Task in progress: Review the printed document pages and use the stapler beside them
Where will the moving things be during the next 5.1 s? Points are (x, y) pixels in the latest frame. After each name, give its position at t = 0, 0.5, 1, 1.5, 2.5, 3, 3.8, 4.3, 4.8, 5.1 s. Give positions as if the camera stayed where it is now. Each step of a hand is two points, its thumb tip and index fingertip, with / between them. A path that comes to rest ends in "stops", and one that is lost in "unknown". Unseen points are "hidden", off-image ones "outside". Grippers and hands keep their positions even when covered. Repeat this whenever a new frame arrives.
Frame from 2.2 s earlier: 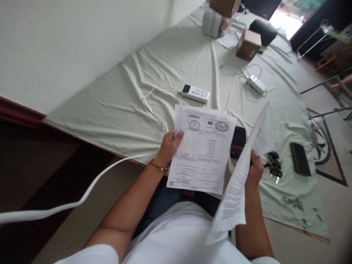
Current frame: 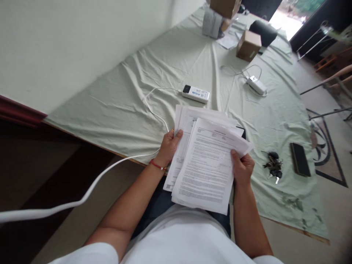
stack of printed document pages: (205, 160) (208, 158) (208, 158) (210, 160) (210, 160) (212, 157) (212, 159) (209, 160) (208, 160) (205, 162)
left hand: (183, 130)/(187, 130) (185, 132)/(187, 130) (184, 132)/(186, 130) (188, 137)/(188, 136) (184, 133)/(187, 136) (183, 133)/(184, 136) (190, 140)/(193, 137) (188, 135)/(192, 137) (189, 136)/(192, 134) (187, 134)/(192, 134)
right hand: (233, 152)/(233, 148) (236, 152)/(237, 147) (237, 151)/(239, 147) (238, 151)/(241, 145) (240, 151)/(244, 145) (246, 150)/(251, 144) (242, 150)/(246, 145) (239, 150)/(240, 147) stops

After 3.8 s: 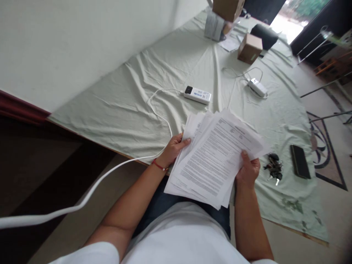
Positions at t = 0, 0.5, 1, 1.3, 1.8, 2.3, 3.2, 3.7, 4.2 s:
stack of printed document pages: (213, 159) (211, 160) (209, 160) (206, 162) (207, 162) (204, 170) (277, 147) (213, 197) (214, 187)
left hand: (192, 140)/(195, 138) (190, 135)/(194, 137) (191, 136)/(194, 134) (189, 134)/(194, 134) (193, 141)/(195, 137) (196, 146)/(200, 141) (216, 164)/(209, 142) (205, 166)/(209, 159) (200, 182)/(203, 174)
right hand: (243, 151)/(247, 146) (240, 151)/(241, 148) (240, 151)/(244, 147) (239, 151)/(241, 147) (242, 151)/(242, 150) (237, 158)/(237, 161) (253, 172)/(263, 158) (235, 178)/(229, 167) (237, 176)/(230, 170)

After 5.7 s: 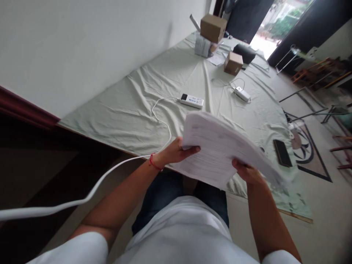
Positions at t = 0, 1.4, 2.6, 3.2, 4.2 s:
stack of printed document pages: (220, 149) (205, 172) (200, 175) (195, 179) (193, 179)
left hand: (200, 151)/(201, 147) (192, 153)/(194, 162) (191, 153)/(192, 164) (184, 162)/(186, 171) (178, 166)/(183, 171)

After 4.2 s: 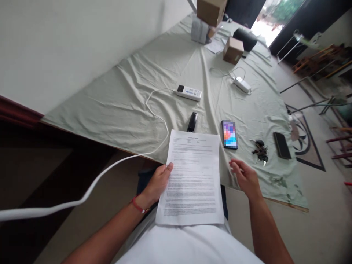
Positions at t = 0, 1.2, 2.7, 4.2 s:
stack of printed document pages: (192, 176) (187, 173) stops
left hand: (177, 163)/(181, 168) (174, 159)/(176, 165) (173, 157)/(175, 165) (169, 162)/(176, 163)
right hand: (233, 164)/(229, 161) (239, 141)/(236, 142) (228, 140)/(226, 137) (218, 157)/(213, 152)

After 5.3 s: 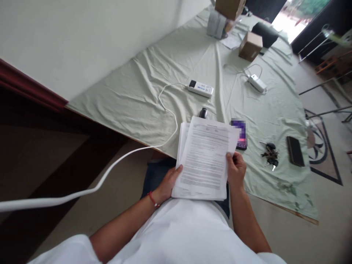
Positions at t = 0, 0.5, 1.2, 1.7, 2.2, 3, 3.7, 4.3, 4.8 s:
stack of printed document pages: (205, 159) (211, 163) (206, 165) (205, 165) (209, 165) (205, 165) (214, 165) stops
left hand: (185, 167)/(190, 168) (184, 170)/(187, 168) (181, 166)/(184, 167) (182, 167)/(185, 168) (179, 164)/(183, 165) (178, 165)/(182, 164) (178, 165)/(182, 166) (175, 165)/(177, 166) (175, 166)/(178, 168)
right hand: (228, 154)/(228, 154) (241, 157)/(242, 157) (231, 158)/(235, 153) (230, 159)/(230, 157) (234, 159)/(235, 158) (226, 161)/(227, 157) (240, 161)/(240, 158) stops

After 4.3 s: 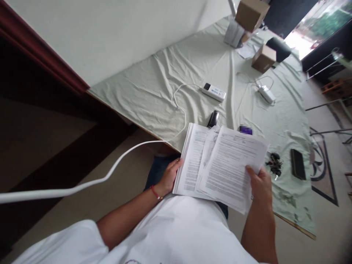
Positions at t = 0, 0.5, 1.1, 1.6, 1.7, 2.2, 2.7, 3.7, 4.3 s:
stack of printed document pages: (221, 167) (219, 167) (213, 168) (211, 168) (211, 168) (207, 168) (205, 165) (204, 164) (206, 162)
left hand: (185, 160)/(185, 163) (185, 162)/(186, 164) (185, 162)/(190, 163) (188, 163)/(192, 166) (187, 163)/(192, 166) (185, 165)/(191, 166) (186, 166)/(190, 166) (193, 171)/(194, 170) (195, 173)/(197, 170)
right hand: (247, 165)/(246, 162) (245, 165)/(244, 163) (235, 164)/(234, 162) (230, 163)/(229, 160) (231, 164)/(230, 160) (227, 164)/(225, 162) (229, 164)/(229, 164) (226, 161)/(226, 161) (225, 160)/(228, 155)

